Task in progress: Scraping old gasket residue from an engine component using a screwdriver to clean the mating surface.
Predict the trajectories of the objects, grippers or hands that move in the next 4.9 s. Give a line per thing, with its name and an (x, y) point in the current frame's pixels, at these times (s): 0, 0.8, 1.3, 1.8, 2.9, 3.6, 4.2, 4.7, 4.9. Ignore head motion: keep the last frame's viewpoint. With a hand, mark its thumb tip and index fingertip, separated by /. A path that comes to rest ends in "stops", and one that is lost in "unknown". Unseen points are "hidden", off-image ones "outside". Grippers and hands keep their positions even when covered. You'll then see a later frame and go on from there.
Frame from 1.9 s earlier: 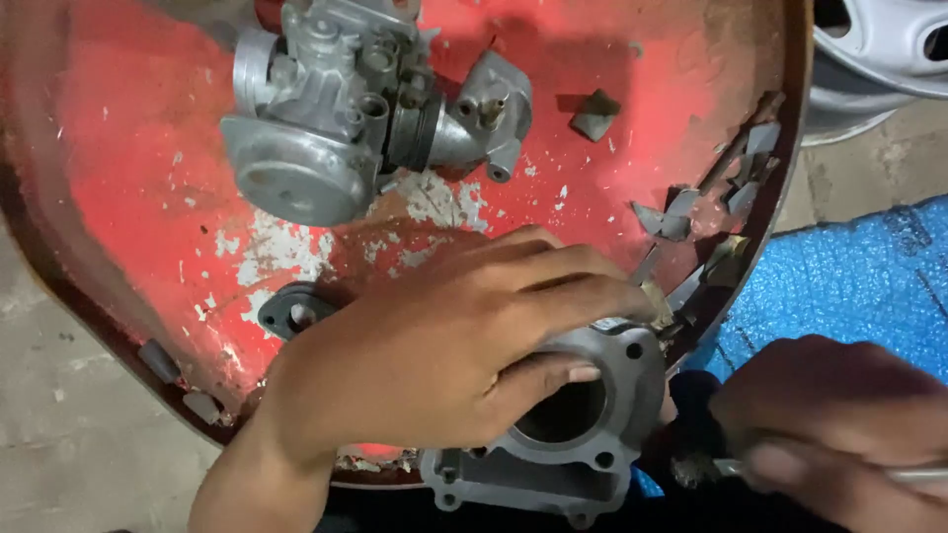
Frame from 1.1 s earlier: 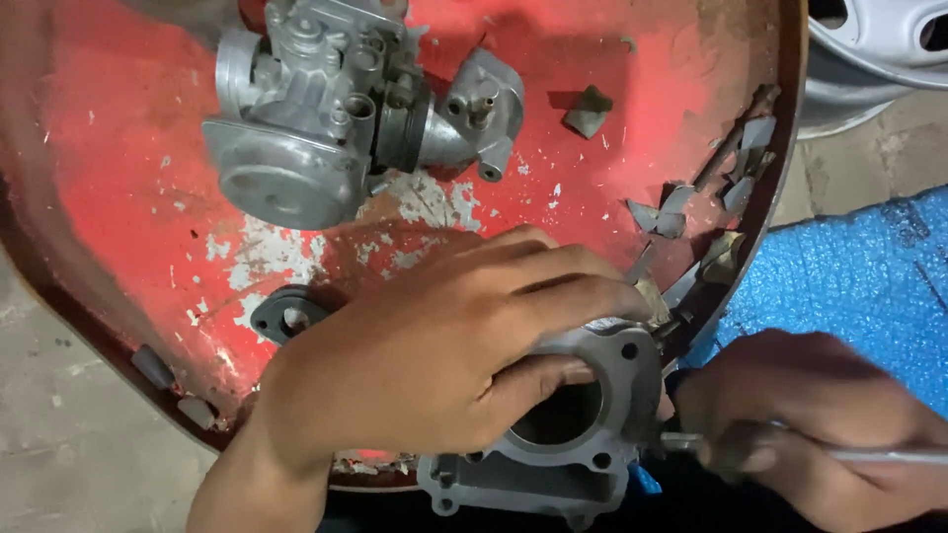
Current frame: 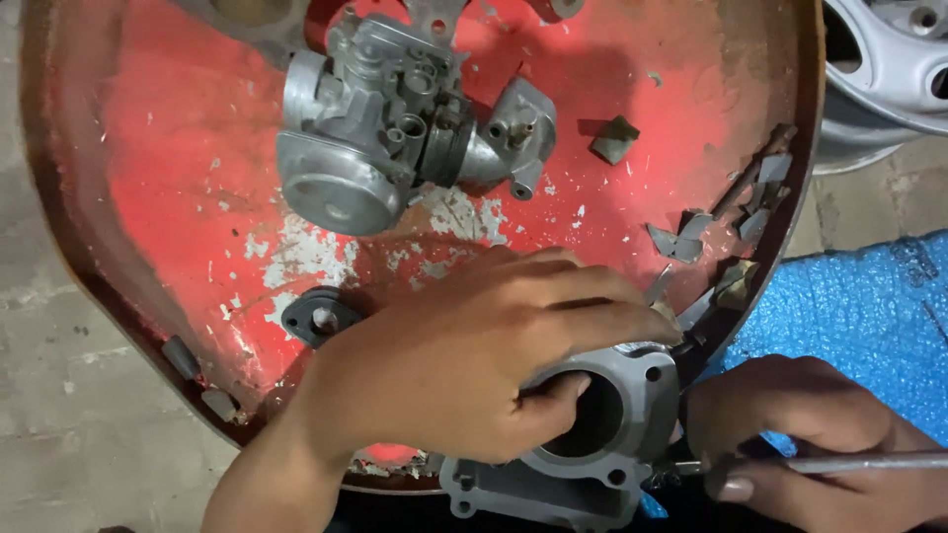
grey metal engine cylinder block: (563, 425) (580, 351) (575, 351) (581, 357) (573, 335) (574, 335) (578, 335) stops
thin metal screwdriver: (807, 465) (840, 485) (808, 489) (784, 493) (829, 465) (819, 454) (816, 437) (820, 427) (868, 395)
left hand: (556, 376)/(667, 340) (564, 296)/(728, 260) (653, 332)/(672, 293) (661, 350)/(678, 290) (664, 288)/(630, 247) (647, 276)/(626, 246) (659, 272)/(628, 243) (650, 263)/(629, 240) (558, 287)/(627, 240)
right hand: (705, 479)/(702, 463) (763, 493)/(727, 462) unknown

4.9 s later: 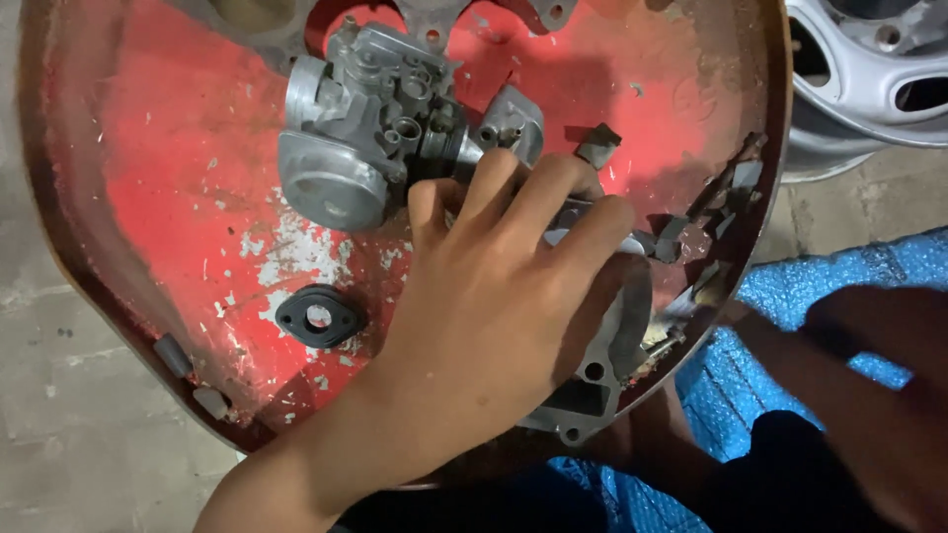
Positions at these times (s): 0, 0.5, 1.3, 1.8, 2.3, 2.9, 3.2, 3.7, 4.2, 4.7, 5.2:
thin metal screwdriver: (822, 378) (834, 295) (781, 402) (805, 347) (785, 411) (779, 427) (780, 431) (812, 357) (805, 393) (801, 398) (780, 429)
left hand: (539, 279)/(602, 234) (553, 279)/(603, 233) (575, 275)/(601, 237) (590, 272)/(601, 242) (602, 267)/(606, 236) (633, 263)/(604, 241) (628, 264)/(603, 245) (576, 271)/(616, 242) (615, 279)/(609, 240) (645, 278)/(610, 237) (629, 273)/(601, 238)
right hand: (706, 442)/(700, 299) (751, 255)/(818, 335) (738, 388)/(675, 337) (751, 344)/(680, 282) (723, 379)/(686, 343) (728, 390)/(683, 352) (704, 399)/(683, 372) (721, 401)/(726, 393) (698, 391)/(711, 340) (745, 376)/(693, 311) (756, 390)/(682, 341)

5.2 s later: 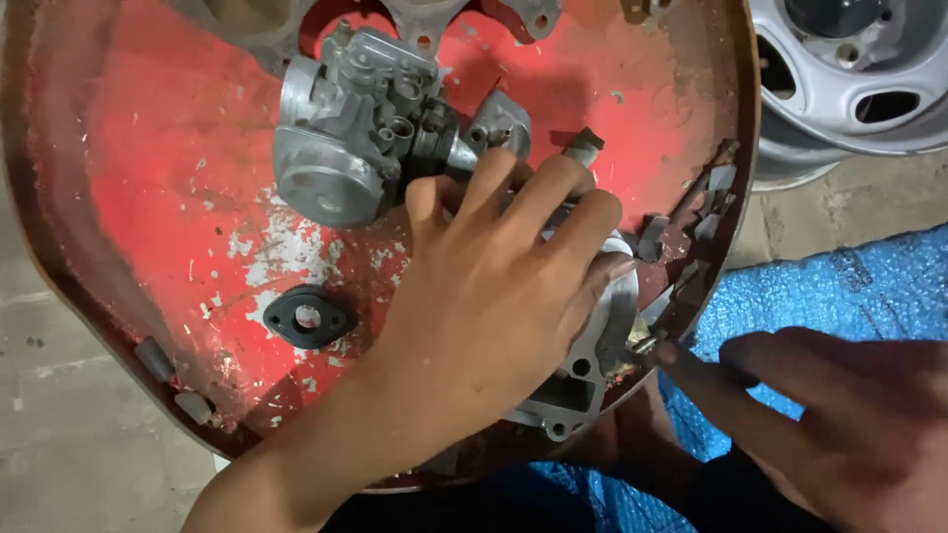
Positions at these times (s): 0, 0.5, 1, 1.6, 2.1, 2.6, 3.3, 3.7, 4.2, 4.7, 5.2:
thin metal screwdriver: (763, 412) (786, 344) (771, 367) (788, 353) (794, 293) (774, 378) (780, 351) (785, 327) (758, 400) (769, 345) (757, 386)
left hand: (619, 263)/(593, 228) (613, 265)/(598, 234) (617, 259)/(597, 234) (590, 255)/(600, 233) (605, 256)/(595, 228) (553, 285)/(594, 225) (581, 268)/(593, 228) (602, 271)/(594, 231) (619, 260)/(596, 230) (581, 261)/(596, 226) (612, 254)/(593, 229)
right hand: (740, 376)/(670, 331) (752, 375)/(687, 293) (728, 417)/(685, 305) (780, 349)/(742, 278) (732, 315)/(714, 291) (699, 368)/(669, 304) (705, 354)/(671, 296) (700, 350)/(683, 276) (684, 370)/(691, 326) (715, 337)/(707, 270) (683, 396)/(692, 309)

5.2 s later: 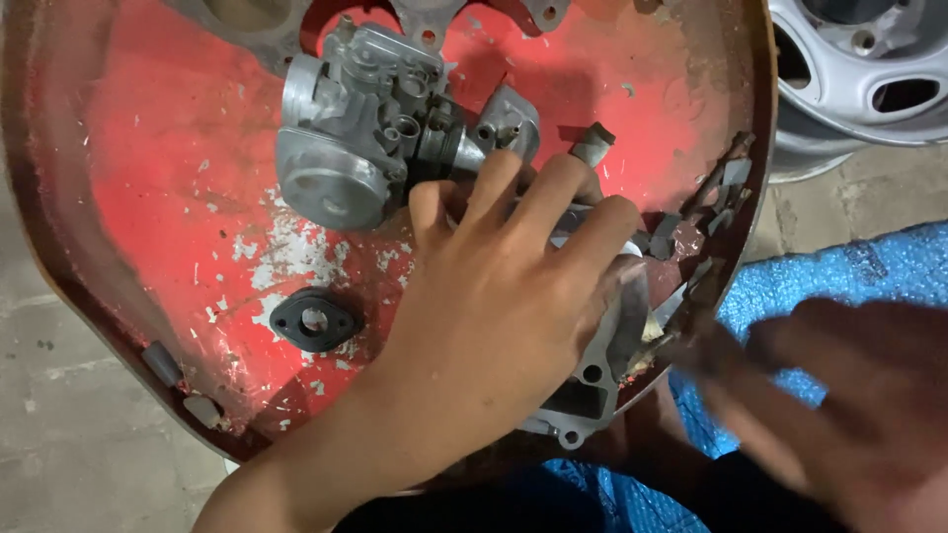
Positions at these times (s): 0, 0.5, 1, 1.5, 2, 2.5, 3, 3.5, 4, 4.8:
grey metal engine cylinder block: (561, 324) (565, 320) (563, 325) (564, 323) (565, 319) (571, 315) (573, 316) (570, 306) (567, 314) (564, 313)
thin metal screwdriver: (778, 392) (804, 312) (819, 348) (819, 336) (797, 344) (838, 359) (877, 357) (846, 292) (792, 307) (804, 361)
left hand: (626, 258)/(607, 232) (560, 267)/(606, 227) (593, 261)/(606, 231) (625, 262)/(604, 246) (630, 259)/(606, 248) (628, 250)/(607, 248) (607, 261)/(604, 245) (632, 257)/(605, 234) (582, 251)/(599, 244) (621, 266)/(602, 235)
right hand: (699, 401)/(709, 311) (765, 337)/(725, 282) (730, 359)/(708, 326) (753, 336)/(729, 331) (797, 367)/(735, 329) (778, 335)/(767, 363) (784, 338)/(763, 386) (704, 262)/(682, 318) (716, 240)/(704, 281) (739, 300)/(697, 317)

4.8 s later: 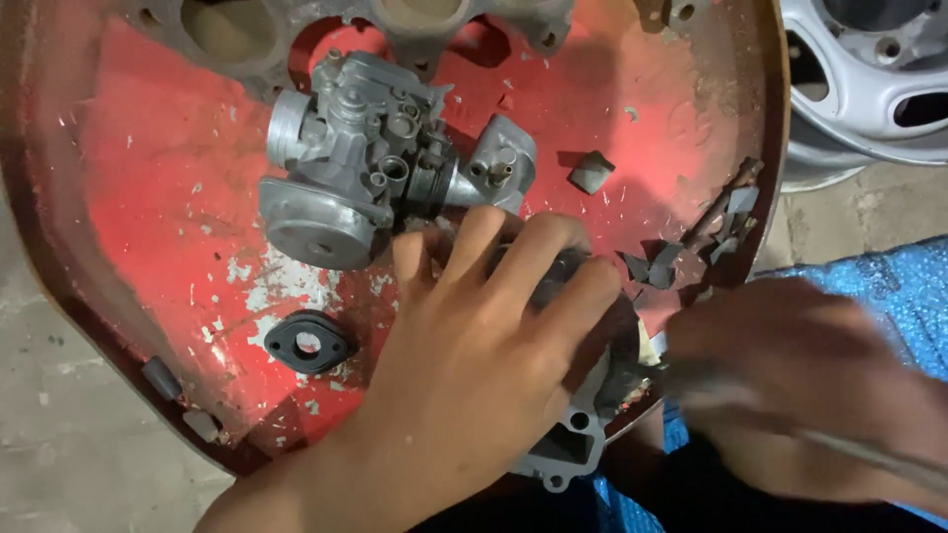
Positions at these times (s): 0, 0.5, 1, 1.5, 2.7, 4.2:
thin metal screwdriver: (792, 428) (800, 433) (787, 462) (812, 377) (787, 462) (810, 467)
left hand: (610, 321)/(590, 292) (513, 332)/(583, 299) (594, 301)/(583, 299) (539, 331)/(592, 291) (608, 306)/(586, 300) (580, 327)/(590, 281)
right hand: (729, 363)/(688, 366) (680, 388)/(658, 415) (650, 415)/(636, 446) (716, 341)/(708, 392) (669, 409)/(667, 446) (632, 451)/(636, 460)

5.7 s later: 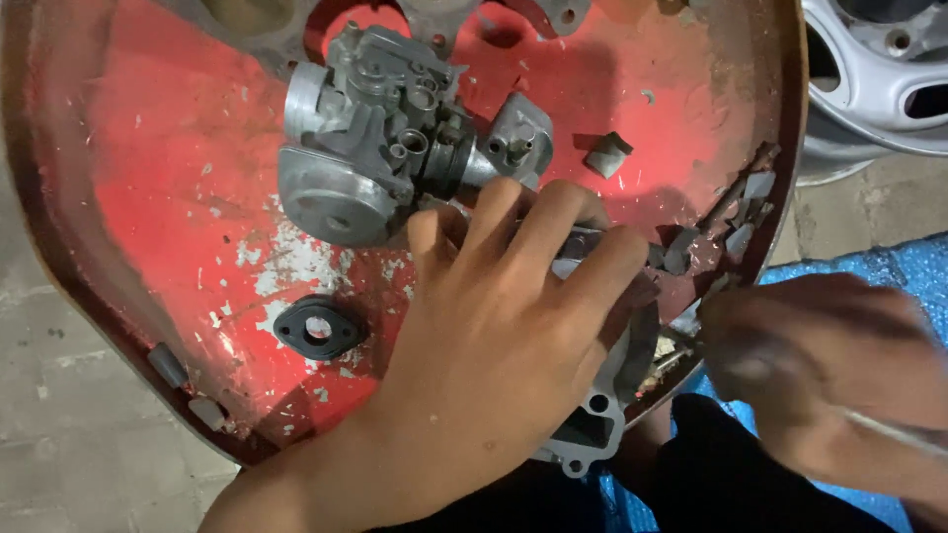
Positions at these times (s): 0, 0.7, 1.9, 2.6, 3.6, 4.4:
thin metal screwdriver: (815, 403) (801, 460) (805, 449) (842, 388) (842, 463) (857, 386)
left hand: (597, 285)/(618, 257) (656, 295)/(637, 241) (634, 277)/(632, 253) (617, 288)/(618, 270) (592, 298)/(613, 276) (605, 283)/(612, 273)
right hand: (747, 378)/(699, 400) (665, 438)/(656, 470) (721, 428)/(709, 455) (747, 353)/(754, 386) (750, 381)/(758, 402) (789, 326)/(764, 400)

